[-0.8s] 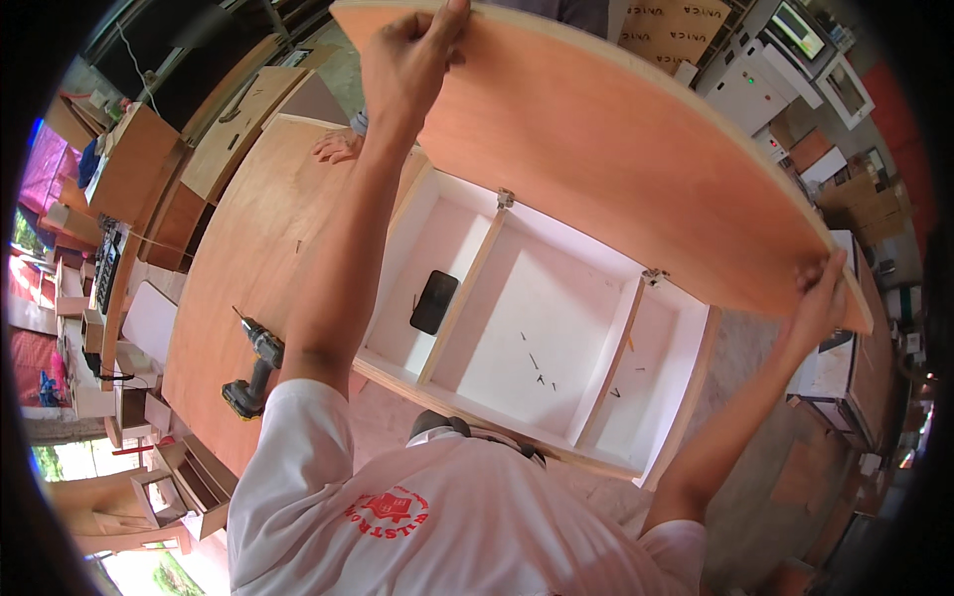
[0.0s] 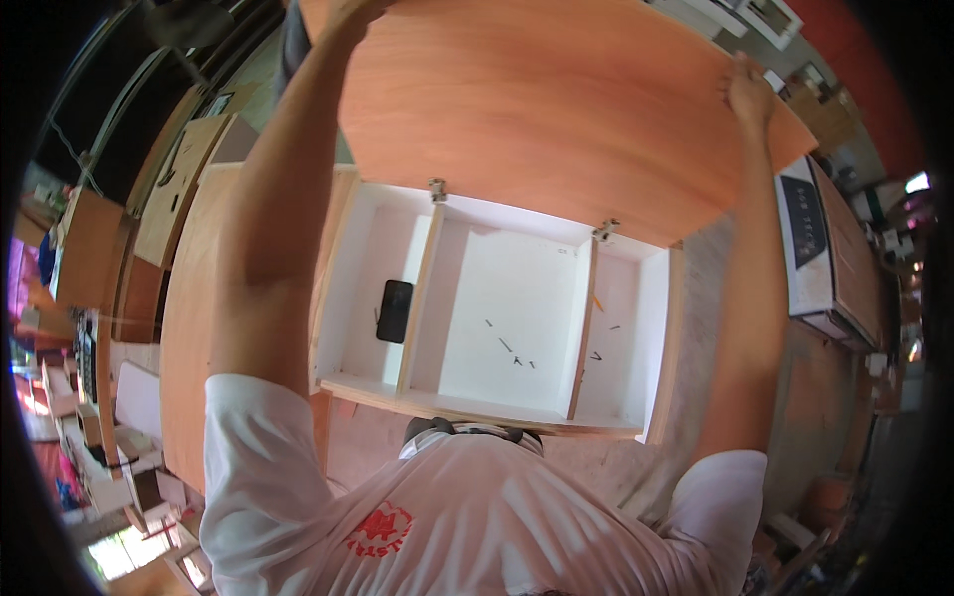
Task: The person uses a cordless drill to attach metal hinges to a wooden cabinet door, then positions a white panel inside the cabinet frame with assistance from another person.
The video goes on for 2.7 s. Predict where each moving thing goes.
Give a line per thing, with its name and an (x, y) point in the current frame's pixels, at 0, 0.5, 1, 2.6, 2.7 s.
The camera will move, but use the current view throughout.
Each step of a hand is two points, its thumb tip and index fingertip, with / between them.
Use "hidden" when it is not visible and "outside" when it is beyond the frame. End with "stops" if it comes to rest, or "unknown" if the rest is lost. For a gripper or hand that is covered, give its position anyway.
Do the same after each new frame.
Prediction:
left hand: outside outside (412, 6)/(385, 6) (404, 328)/(379, 318) (402, 327)/(378, 320)
right hand: (729, 47)/(720, 70) (732, 59)/(729, 74) (736, 71)/(729, 91) (556, 567)/(555, 569) (549, 567)/(548, 569)

